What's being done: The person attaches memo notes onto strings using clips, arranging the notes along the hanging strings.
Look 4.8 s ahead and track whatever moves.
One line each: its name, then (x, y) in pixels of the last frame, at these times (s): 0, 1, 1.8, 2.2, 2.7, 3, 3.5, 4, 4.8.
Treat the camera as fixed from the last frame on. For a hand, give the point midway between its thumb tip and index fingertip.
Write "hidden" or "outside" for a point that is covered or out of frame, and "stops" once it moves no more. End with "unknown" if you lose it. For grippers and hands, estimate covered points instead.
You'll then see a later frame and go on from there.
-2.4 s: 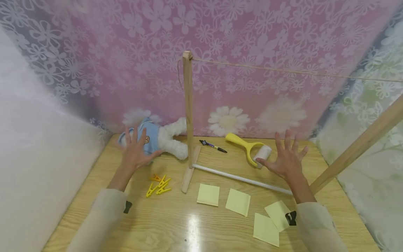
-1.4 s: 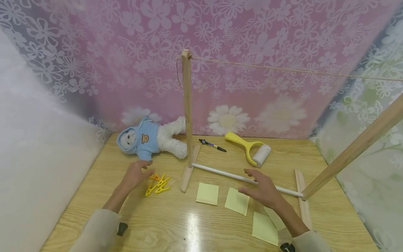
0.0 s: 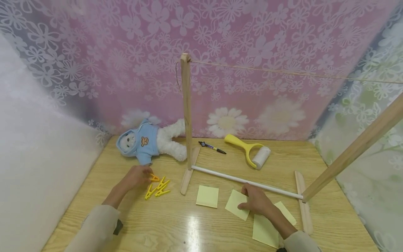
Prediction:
orange clothespin: (155, 178) (160, 158) (168, 118) (187, 95) (202, 53) (208, 53) (206, 62) stops
yellow memo note: (238, 204) (240, 179) (226, 139) (221, 114) (216, 92) (214, 88) (209, 86) (207, 83) (206, 84)
left hand: (156, 177) (166, 156) (172, 114) (192, 92) (209, 47) (214, 46) (214, 54) (213, 56) (214, 58)
right hand: (245, 201) (250, 183) (236, 148) (228, 125) (222, 103) (220, 97) (216, 94) (213, 93) (212, 94)

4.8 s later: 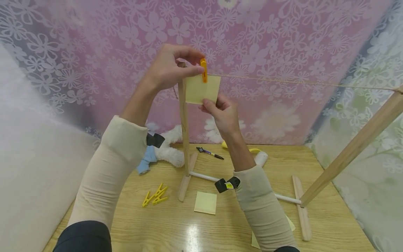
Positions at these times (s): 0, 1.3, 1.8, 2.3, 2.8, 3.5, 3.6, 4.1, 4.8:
yellow clothespin: (161, 190) (161, 190) (161, 190) (161, 190) (163, 187) (163, 185) (162, 182) (166, 171) (194, 144)
yellow memo note: (206, 203) (206, 203) (206, 203) (206, 203) (204, 201) (210, 198) (212, 197) (221, 186) (231, 159)
left hand: (208, 65) (178, 100) (171, 160) (168, 180) (169, 186) (169, 183) (169, 179) (175, 165) (198, 139)
right hand: (208, 99) (225, 142) (217, 179) (214, 192) (214, 197) (221, 196) (222, 195) (229, 188) (238, 163)

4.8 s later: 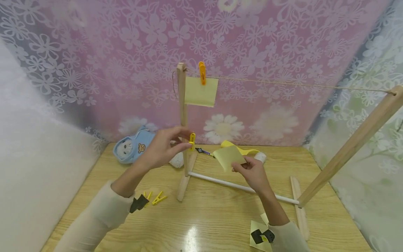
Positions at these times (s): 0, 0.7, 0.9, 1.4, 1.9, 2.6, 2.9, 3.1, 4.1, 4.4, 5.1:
yellow clothespin: (192, 141) (226, 95) (232, 82) (238, 67) (237, 71) (235, 72) (234, 74) (235, 75) (235, 80) stops
yellow memo note: (229, 158) (233, 127) (234, 117) (238, 100) (238, 97) (235, 97) (235, 96) (234, 96) (235, 100) stops
left hand: (197, 140) (232, 91) (237, 77) (242, 61) (242, 65) (240, 67) (241, 71) (242, 72) (238, 67) (225, 70) (170, 150)
right hand: (237, 164) (237, 135) (238, 126) (241, 110) (240, 105) (238, 106) (237, 105) (237, 105) (238, 110) (237, 114) (244, 175)

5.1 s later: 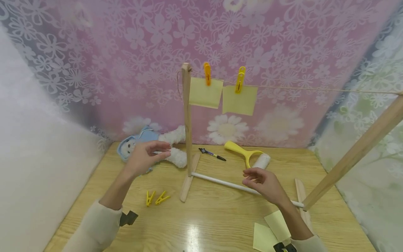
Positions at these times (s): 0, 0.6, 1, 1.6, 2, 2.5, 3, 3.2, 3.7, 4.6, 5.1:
yellow clothespin: (149, 199) (149, 199) (149, 199) (148, 200) (148, 201) (148, 201) (149, 197) (150, 196) (150, 192) (168, 183) (201, 158)
yellow memo note: (278, 225) (278, 225) (282, 227) (282, 226) (282, 227) (284, 228) (285, 232) (286, 232) (290, 228) (274, 195) (267, 171)
left hand: (174, 150) (157, 180) (156, 190) (158, 190) (158, 191) (157, 191) (157, 186) (157, 186) (156, 183) (175, 174) (194, 151)
right hand: (248, 176) (267, 208) (280, 216) (281, 217) (280, 220) (283, 224) (283, 221) (283, 222) (292, 221) (285, 195) (275, 177)

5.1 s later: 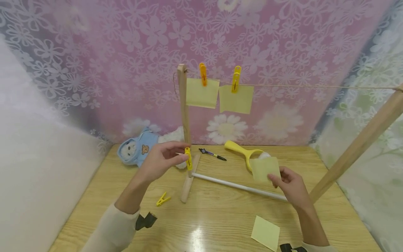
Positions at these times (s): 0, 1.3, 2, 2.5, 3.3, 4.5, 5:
yellow clothespin: (188, 159) (278, 80) (280, 77) (276, 82) stops
yellow memo note: (265, 170) (274, 120) (274, 106) stops
left hand: (192, 151) (285, 77) (285, 72) (282, 76) (283, 83) (258, 113) (211, 152)
right hand: (274, 176) (284, 130) (281, 116) (282, 114) (280, 115) (277, 125) (273, 159)

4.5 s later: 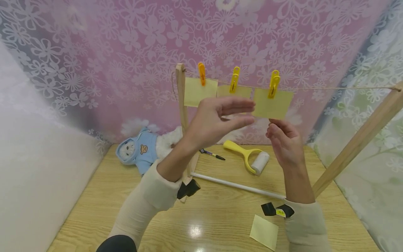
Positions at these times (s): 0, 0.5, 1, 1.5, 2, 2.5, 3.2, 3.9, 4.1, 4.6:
yellow clothespin: (165, 198) (165, 198) (165, 198) (160, 198) (162, 196) (163, 194) (167, 187) (186, 161) (197, 162) (229, 148)
yellow memo note: (264, 232) (264, 232) (264, 232) (263, 231) (263, 231) (262, 231) (255, 201) (269, 180) (270, 171) (280, 161)
left hand: (256, 113) (210, 151) (178, 175) (170, 188) (170, 198) (170, 196) (175, 188) (192, 164) (203, 160) (233, 148)
right hand: (275, 125) (272, 158) (263, 197) (265, 218) (267, 225) (268, 228) (266, 199) (279, 184) (281, 180) (289, 169)

